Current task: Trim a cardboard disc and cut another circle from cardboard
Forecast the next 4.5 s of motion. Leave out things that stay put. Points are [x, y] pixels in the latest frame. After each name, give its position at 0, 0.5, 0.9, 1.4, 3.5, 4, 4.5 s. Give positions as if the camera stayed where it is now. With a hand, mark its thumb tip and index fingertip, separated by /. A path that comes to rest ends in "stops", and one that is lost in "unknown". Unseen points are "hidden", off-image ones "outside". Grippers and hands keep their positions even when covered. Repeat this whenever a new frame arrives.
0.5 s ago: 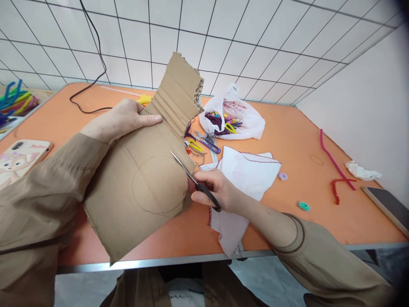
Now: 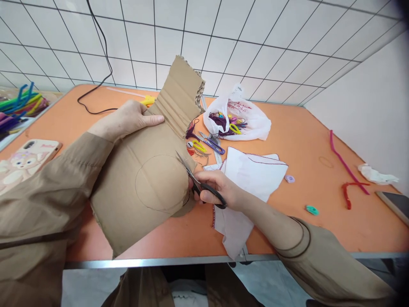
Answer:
large brown cardboard sheet: [150, 160] [128, 138] [149, 148] [151, 151] [154, 147] [146, 140] [147, 140]
black-handled scissors: [199, 183] [203, 172] [199, 178] [193, 186] [188, 180] stops
left hand: [164, 121]/[150, 125] [141, 98]/[130, 106] [165, 111]/[142, 112] [164, 116]/[147, 117] [168, 115]/[151, 114] [158, 105]/[137, 106] [160, 107]/[145, 109]
right hand: [201, 197]/[193, 193] [195, 185]/[203, 169] [201, 186]/[202, 179] [200, 189]/[199, 189] [188, 178]/[188, 171] [193, 170]/[191, 169] [197, 181]/[187, 171]

